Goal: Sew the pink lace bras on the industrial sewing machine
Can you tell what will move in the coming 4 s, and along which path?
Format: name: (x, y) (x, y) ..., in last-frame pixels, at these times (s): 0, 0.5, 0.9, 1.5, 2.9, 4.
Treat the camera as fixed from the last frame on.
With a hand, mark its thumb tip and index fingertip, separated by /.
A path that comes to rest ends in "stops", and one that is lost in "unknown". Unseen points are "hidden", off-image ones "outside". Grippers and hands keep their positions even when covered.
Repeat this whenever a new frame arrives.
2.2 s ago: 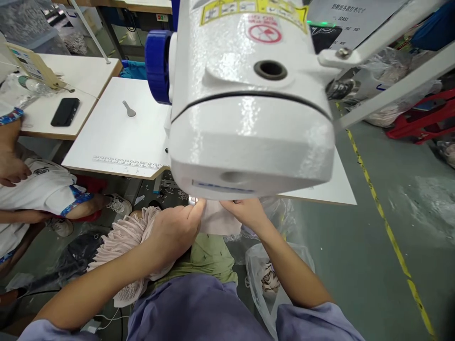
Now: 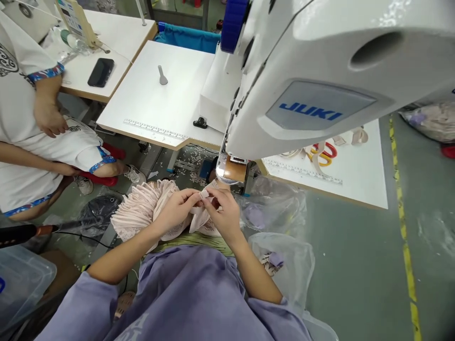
pink lace bra: (203, 214) (220, 210) (226, 214) (218, 219) (206, 218) (225, 218)
red and yellow scissors: (321, 153) (321, 153) (317, 159) (314, 234) (229, 224) (336, 165)
left hand: (202, 193)/(205, 203) (213, 190)/(202, 202) (219, 195)/(213, 204) (216, 193)/(215, 201) (215, 196)/(213, 205) (233, 208)/(223, 214)
right hand: (207, 198)/(205, 189) (302, 167)/(294, 156) (325, 159)/(329, 154) (311, 237)/(311, 225) (227, 228)/(228, 214) (231, 235)/(223, 202)

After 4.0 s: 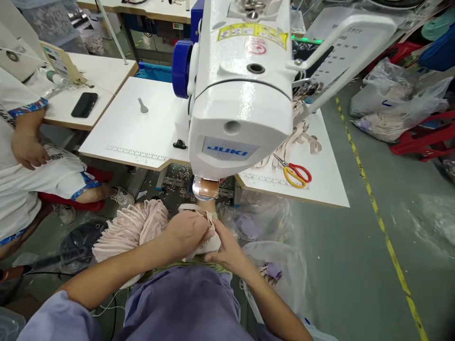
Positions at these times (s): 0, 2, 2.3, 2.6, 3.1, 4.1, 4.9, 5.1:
pink lace bra: (203, 237) (210, 199) (215, 201) (217, 201) (215, 202) (205, 242) (210, 240) (204, 245)
left hand: (209, 226)/(201, 233) (193, 193)/(196, 190) (197, 193)/(199, 190) (198, 193)/(201, 191) (197, 192)/(202, 189) (195, 227)/(195, 232) (198, 214)/(193, 203) (220, 238)/(211, 242)

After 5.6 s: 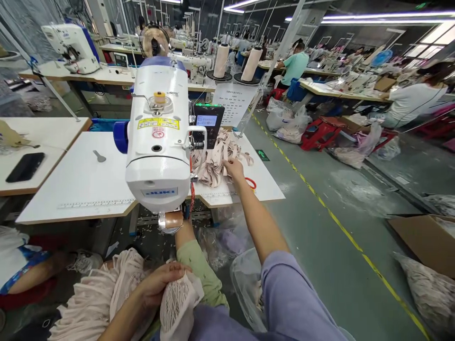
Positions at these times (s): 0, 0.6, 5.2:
pink lace bra: (179, 303) (172, 286) (184, 233)
pink bra strap: (227, 161) (192, 254) hidden
left hand: (186, 268)/(188, 268) (173, 262)/(172, 254) (185, 239)/(180, 220)
right hand: (222, 159)/(227, 164) (192, 268)/(191, 267) unknown

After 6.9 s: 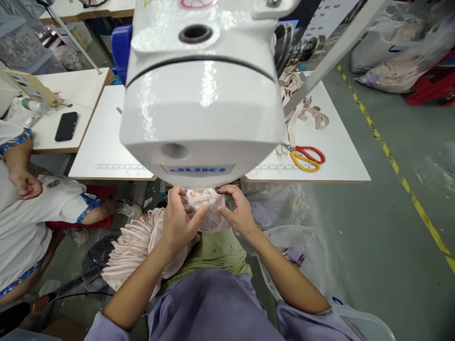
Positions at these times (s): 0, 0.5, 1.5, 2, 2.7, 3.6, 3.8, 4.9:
pink lace bra: (206, 209) (210, 212) (217, 236) (208, 255) (214, 264) (200, 239) (196, 235) (186, 228)
pink bra strap: hidden hidden (146, 223) (201, 239) (205, 247) (214, 220) (211, 214) (204, 231)
left hand: (204, 205)/(187, 193) (184, 197)/(180, 190) (105, 192)/(109, 198) (197, 242)/(194, 252) (203, 248)/(193, 260) (205, 248)/(214, 265) unknown
right hand: (217, 207)/(218, 193) (231, 209)/(224, 200) (250, 224)/(257, 215) (202, 238)/(198, 235) (203, 243)/(204, 245) (218, 225)/(218, 225) (205, 235)/(206, 232) (207, 234)/(205, 235)

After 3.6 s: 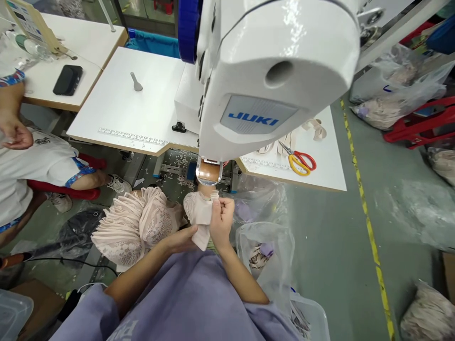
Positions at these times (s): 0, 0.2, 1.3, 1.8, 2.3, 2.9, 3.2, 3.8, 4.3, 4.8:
pink lace bra: (199, 212) (195, 208) (189, 199) (187, 198) (190, 201) (193, 200) (193, 199) (198, 200) (198, 197) (209, 201)
pink bra strap: (215, 197) (213, 192) (206, 204) (206, 200) (213, 208) (214, 211) (215, 207) (218, 204) (216, 204) (231, 218)
right hand: (218, 202)/(217, 203) (205, 208)/(205, 208) (208, 207)/(205, 209) (208, 206)/(205, 206) (211, 213)/(211, 216) (211, 215)/(212, 218) (218, 211)/(213, 208) (215, 214)/(214, 208) (210, 208)/(209, 208) (222, 201)/(217, 199)

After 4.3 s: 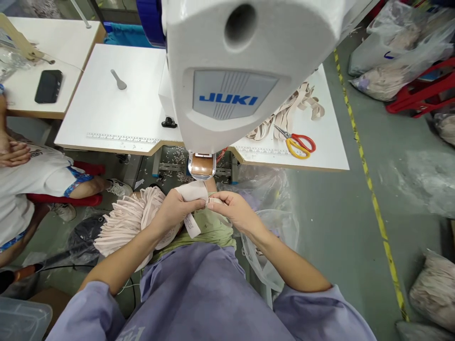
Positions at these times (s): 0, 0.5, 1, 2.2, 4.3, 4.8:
pink lace bra: (192, 195) (202, 198) (163, 176) (175, 171) stops
pink bra strap: (211, 200) (226, 213) (211, 168) (207, 164) hidden hidden
left hand: (208, 202)/(206, 202) (165, 201)/(188, 190) (185, 220)/(177, 173) (197, 191)/(208, 166) (198, 185)/(199, 175) (198, 185)/(198, 169)
right hand: (206, 204)/(205, 204) (215, 196)/(211, 195) (208, 176)/(210, 181) (210, 166)/(206, 165) unknown

